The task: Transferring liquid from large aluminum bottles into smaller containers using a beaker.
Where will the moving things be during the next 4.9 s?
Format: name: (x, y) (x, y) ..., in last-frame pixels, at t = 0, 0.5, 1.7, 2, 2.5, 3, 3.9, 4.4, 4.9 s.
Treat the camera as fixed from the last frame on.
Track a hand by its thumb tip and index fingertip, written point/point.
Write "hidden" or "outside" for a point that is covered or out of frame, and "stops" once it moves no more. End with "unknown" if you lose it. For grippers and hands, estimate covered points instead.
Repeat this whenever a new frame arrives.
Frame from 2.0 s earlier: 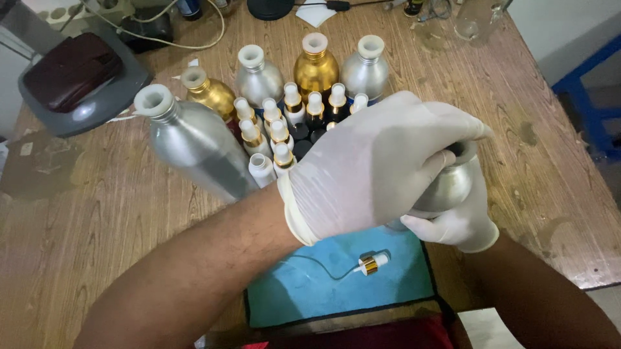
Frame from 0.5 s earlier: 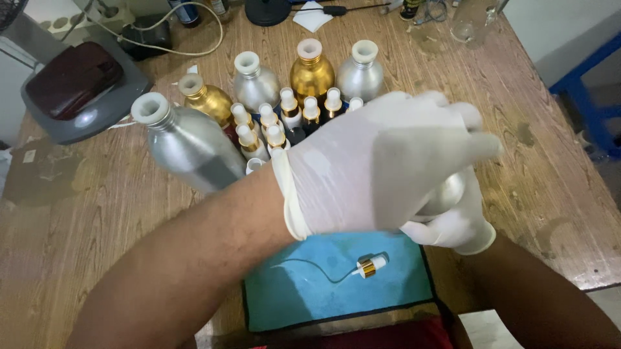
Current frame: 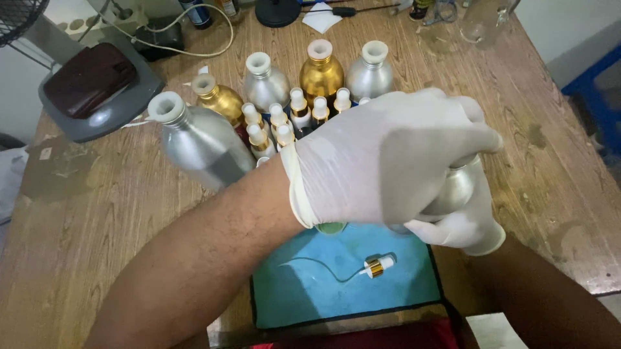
large aluminum bottle: (449, 197) (447, 199) (422, 179) (423, 183) (422, 186) (421, 186) (457, 174) (444, 182) (434, 189)
white plastic bottle stopper: hidden hidden (356, 283) (303, 248) (303, 232) (296, 228) (300, 226) stops
left hand: (448, 183)/(494, 140) (473, 163)/(459, 136) (373, 314)/(352, 263) (309, 266)/(294, 242) (302, 247)/(304, 235) (295, 243)/(296, 229) (300, 242)/(301, 226) (300, 241)/(302, 226) (302, 236)/(300, 220)
right hand: (411, 222)/(431, 132) (405, 219)/(438, 133) (407, 220)/(418, 152) (406, 224)/(428, 146) (405, 225)/(420, 152) (403, 225)/(423, 153) (430, 215)/(455, 162) (435, 223)/(450, 135) (436, 223)/(433, 148)

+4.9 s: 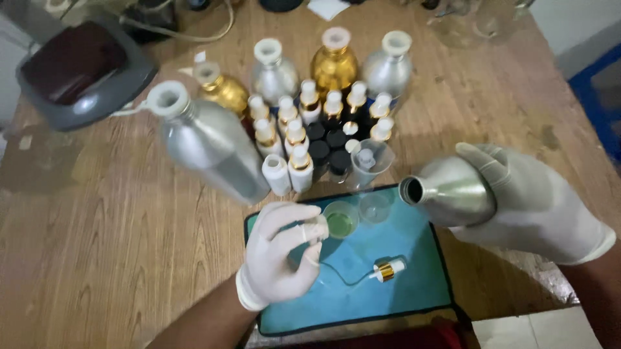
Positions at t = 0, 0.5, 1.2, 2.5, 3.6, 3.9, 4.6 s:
large aluminum bottle: (454, 192) (445, 193) (445, 194) (448, 195) (444, 195) (441, 194) (454, 197)
white plastic bottle stopper: (318, 228) (317, 230) (320, 228) (320, 228) (317, 227) (317, 227) (305, 217)
left hand: (317, 242)/(317, 227) (316, 245)/(316, 229) (314, 244)/(317, 227) (314, 243)/(317, 224) (312, 242)/(315, 223) (312, 242)/(315, 223) (299, 232)/(302, 215)
right hand: (453, 226)/(456, 149) (450, 218)/(446, 143) (442, 226)/(435, 150) (443, 224)/(436, 151) (430, 223)/(427, 151) (437, 220)/(432, 151) (436, 240)/(452, 148)

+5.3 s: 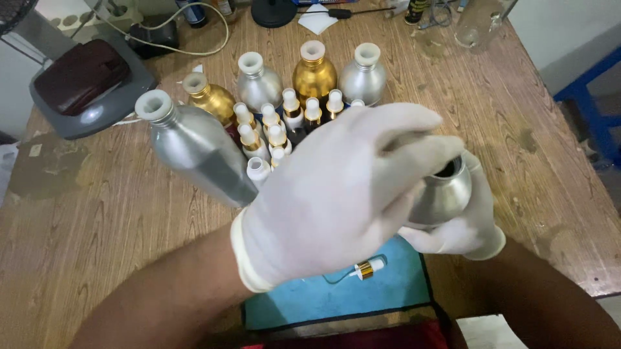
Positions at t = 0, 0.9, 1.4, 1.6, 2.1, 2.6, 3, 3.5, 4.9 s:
large aluminum bottle: (441, 197) (446, 207) (453, 211) (462, 207) (444, 210) (442, 211) (450, 187) (451, 207) (439, 210)
left hand: (409, 194)/(453, 146) (485, 172)/(474, 145) (488, 173)/(458, 156) (438, 199)/(477, 150) (481, 173)/(472, 108) (469, 173)/(470, 125) (477, 195)/(511, 119) (479, 175)/(489, 142) (465, 181)/(482, 136)
right hand: (408, 233)/(404, 165) (407, 227)/(442, 139) (398, 228)/(422, 168) (407, 231)/(417, 182) (404, 233)/(422, 159) (407, 232)/(432, 150) (408, 237)/(414, 153) (409, 235)/(439, 148) (407, 235)/(428, 155)

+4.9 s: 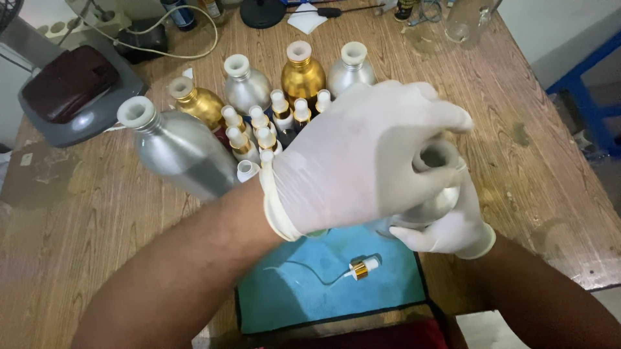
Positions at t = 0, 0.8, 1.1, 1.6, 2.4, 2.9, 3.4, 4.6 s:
large aluminum bottle: (429, 206) (429, 206) (425, 206) (426, 182) (406, 111) (394, 111) stops
white plastic bottle stopper: (437, 156) (437, 157) (437, 163) (449, 149) (437, 58) (418, 58) stops
left hand: (447, 175)/(464, 130) (451, 179)/(468, 126) (431, 175)/(470, 143) (369, 278)/(375, 212) (297, 237)/(288, 204) (305, 244)/(288, 191) (309, 245)/(293, 187) (307, 241)/(298, 188)
right hand: (398, 231)/(415, 151) (401, 229)/(416, 143) (398, 233)/(426, 141) (398, 223)/(406, 148) (374, 136)/(406, 92) (366, 139)/(406, 91) (437, 181)/(429, 167) (331, 226)/(327, 204)

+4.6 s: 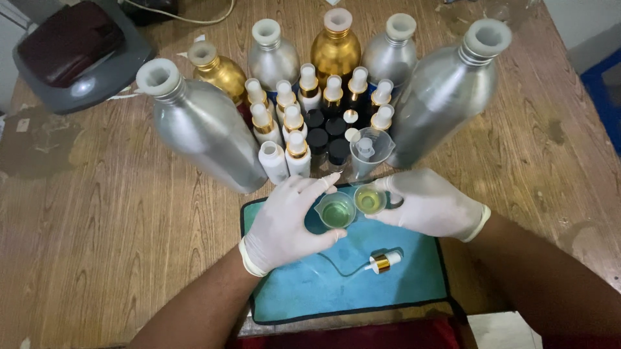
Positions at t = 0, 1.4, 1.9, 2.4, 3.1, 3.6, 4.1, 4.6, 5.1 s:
small clear measuring cup: (370, 200) (353, 201) (369, 199) (382, 195) (377, 194) stops
large aluminum bottle: (206, 130) (206, 130) (206, 130) (206, 130) (206, 130) (206, 130) (205, 132) (159, 156) (253, 195)
white plastic bottle stopper: (158, 77) (158, 77) (158, 77) (158, 77) (158, 77) (158, 77) (154, 83) (50, 109) (223, 172)
left hand: (339, 234)/(335, 176) (339, 233)/(335, 171) (340, 237)/(332, 171) (326, 232)/(306, 193) (196, 165)/(103, 128) (243, 161)/(145, 117) (234, 153)/(165, 117) (176, 199)/(94, 130) (274, 241)/(219, 164)
right hand: (363, 219)/(358, 195) (369, 208)/(355, 188) (368, 213)/(370, 195) (377, 210)/(377, 198) (376, 219)/(380, 192) (395, 246)/(415, 217) (395, 248)/(421, 222) (395, 246)/(417, 219) (394, 247)/(423, 222)

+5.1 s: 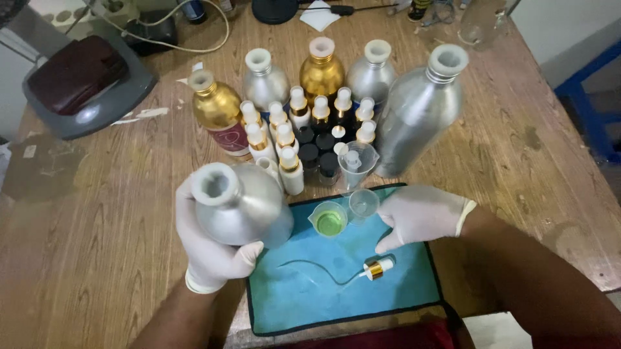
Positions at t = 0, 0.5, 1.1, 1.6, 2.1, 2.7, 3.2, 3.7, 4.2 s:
large aluminum bottle: (244, 207) (251, 200) (254, 192) (251, 195) (246, 195) (240, 192) (238, 194) (242, 196) (246, 198)
white plastic bottle stopper: (214, 184) (235, 175) (232, 168) (231, 171) (220, 170) (215, 168) (217, 171) (216, 169) (210, 161)
left hand: (264, 247)/(211, 177) (267, 245)/(227, 164) (232, 195)/(250, 132) (214, 200)/(246, 157) (226, 210)/(231, 133) (232, 210)/(227, 115) (243, 212)/(241, 134) (211, 196)/(227, 142) (243, 181)/(218, 143)
right hand: (383, 252)/(409, 226) (417, 259)/(423, 222) (273, 222)/(254, 139) (276, 225)/(269, 159) (271, 226)/(254, 150) stops

